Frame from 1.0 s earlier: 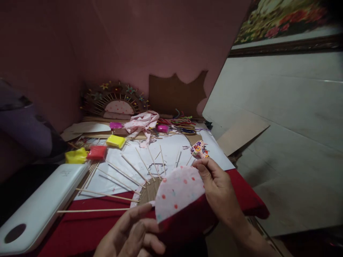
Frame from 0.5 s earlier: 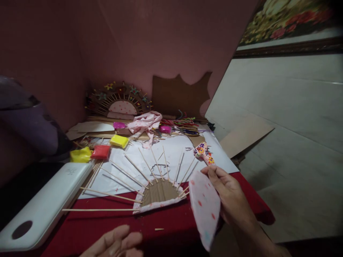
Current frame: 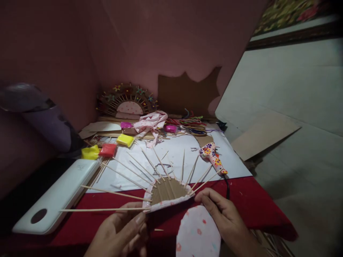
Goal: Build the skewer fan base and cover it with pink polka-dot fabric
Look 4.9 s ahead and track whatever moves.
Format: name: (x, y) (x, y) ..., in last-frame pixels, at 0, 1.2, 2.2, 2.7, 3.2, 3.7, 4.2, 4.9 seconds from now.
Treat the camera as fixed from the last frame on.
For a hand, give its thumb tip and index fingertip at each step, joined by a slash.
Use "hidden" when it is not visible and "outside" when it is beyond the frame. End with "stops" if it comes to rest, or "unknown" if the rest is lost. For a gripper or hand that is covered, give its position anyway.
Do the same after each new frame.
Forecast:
pink polka-dot fabric semicircle: (197, 233) (201, 179) (160, 183) (161, 183) (161, 183) (160, 181) (160, 182) (149, 186)
cardboard fan base with skewers: (168, 192) (160, 179) (138, 187) (138, 189) (149, 184) (154, 181) (153, 184) (133, 194)
left hand: (149, 213)/(147, 211) (137, 169)/(151, 166) (121, 174)/(150, 165) (116, 175)/(151, 165) (133, 177)/(151, 165) (137, 174)/(152, 162) (139, 177)/(150, 164) (131, 180)/(152, 171)
right hand: (200, 195)/(196, 203) (227, 174)/(224, 177) (180, 166)/(181, 170) (182, 168)/(180, 171) (183, 170)/(182, 175) (183, 168)/(180, 170) (183, 169)/(181, 171) (169, 197)/(148, 192)

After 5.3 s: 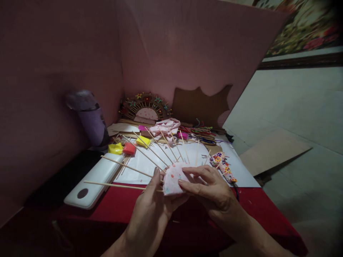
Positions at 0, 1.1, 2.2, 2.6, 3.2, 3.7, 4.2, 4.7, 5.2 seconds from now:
pink polka-dot fabric semicircle: (176, 178) (179, 168) (194, 178) (183, 173) (191, 161) (194, 164) (203, 184) (198, 186) (206, 173)
cardboard fan base with skewers: (175, 176) (179, 166) (194, 175) (183, 170) (191, 160) (194, 162) (203, 180) (198, 182) (204, 171)
left hand: (162, 170)/(183, 167) (162, 173)/(160, 153) unknown
right hand: (196, 186)/(178, 185) (203, 178)/(196, 168) (212, 183)/(204, 170) (203, 177)/(198, 176) (213, 160)/(208, 159) (220, 161)/(208, 160) (227, 181)/(217, 174) (213, 189)/(208, 178) (213, 168)/(208, 162)

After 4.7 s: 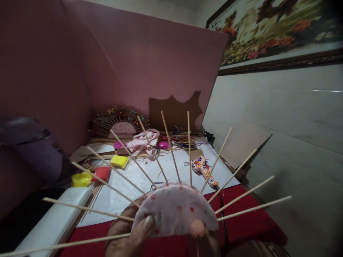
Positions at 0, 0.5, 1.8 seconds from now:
pink polka-dot fabric semicircle: (174, 212) (182, 192) (192, 226)
cardboard fan base with skewers: (174, 208) (181, 190) (187, 216)
left hand: (155, 208)/(154, 192) (183, 207)/(177, 192) (163, 223)/(169, 208)
right hand: (190, 212)/(187, 195) (191, 183)/(187, 176) (175, 239)/(172, 217)

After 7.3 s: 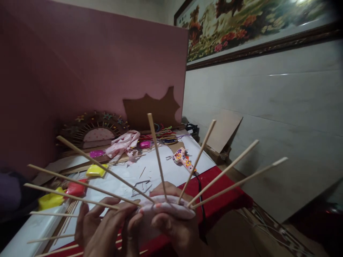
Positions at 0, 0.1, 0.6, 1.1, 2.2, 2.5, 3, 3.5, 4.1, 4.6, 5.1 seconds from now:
pink polka-dot fabric semicircle: (160, 210) (163, 209) (163, 215) (164, 215) (165, 212) (164, 209) (163, 195) (158, 203) (153, 207) (140, 163) (133, 148)
cardboard fan base with skewers: (160, 202) (163, 204) (163, 210) (164, 210) (165, 208) (164, 205) (162, 192) (155, 200) (149, 203) (139, 160) (132, 145)
left hand: (135, 212)/(136, 209) (139, 214)/(140, 209) (139, 219)/(141, 212) (149, 225)/(146, 211) (149, 223)/(155, 210) (148, 223)/(156, 208) unknown
right hand: (156, 223)/(155, 198) (154, 212)/(153, 206) (161, 217)/(154, 216) (160, 218)/(159, 217) (162, 215)/(158, 213) (159, 213)/(158, 210) (178, 175)/(173, 175) (174, 173)/(170, 174) (171, 180)/(165, 182) (150, 156)/(151, 151) (142, 142)/(143, 138)

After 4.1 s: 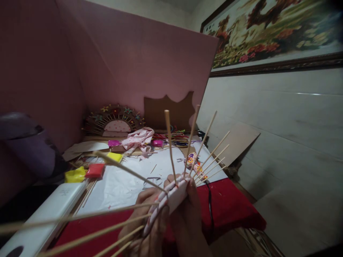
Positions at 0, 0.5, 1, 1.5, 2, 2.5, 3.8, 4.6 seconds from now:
pink polka-dot fabric semicircle: (170, 199) (162, 157) (155, 141) (146, 151) (150, 153) (159, 163) (168, 179) (166, 216)
cardboard fan base with skewers: (167, 195) (162, 154) (155, 139) (146, 149) (150, 150) (158, 161) (166, 178) (165, 213)
left hand: (162, 204)/(158, 194) (150, 150)/(150, 146) (145, 137)/(147, 133) (142, 145)/(139, 145) (142, 150)/(145, 148) (151, 176)/(159, 163) (158, 185)/(168, 176) (149, 220)/(168, 207)
right hand: (190, 178)/(183, 180) (172, 152)/(172, 148) (164, 138)/(164, 134) (155, 148)/(153, 147) (159, 148)/(159, 146) (160, 157)/(159, 161) (202, 171)/(202, 167) (218, 170)/(214, 170)

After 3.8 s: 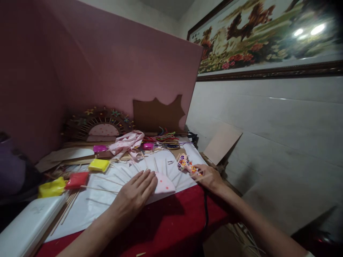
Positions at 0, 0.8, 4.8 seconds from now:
pink polka-dot fabric semicircle: (159, 184) (157, 224) (157, 222)
cardboard fan base with skewers: (157, 183) (156, 221) (156, 219)
left hand: (149, 192)/(159, 181) (139, 230)/(159, 214) unknown
right hand: (192, 173)/(192, 169) (207, 171)/(203, 171) (168, 218)/(170, 221)

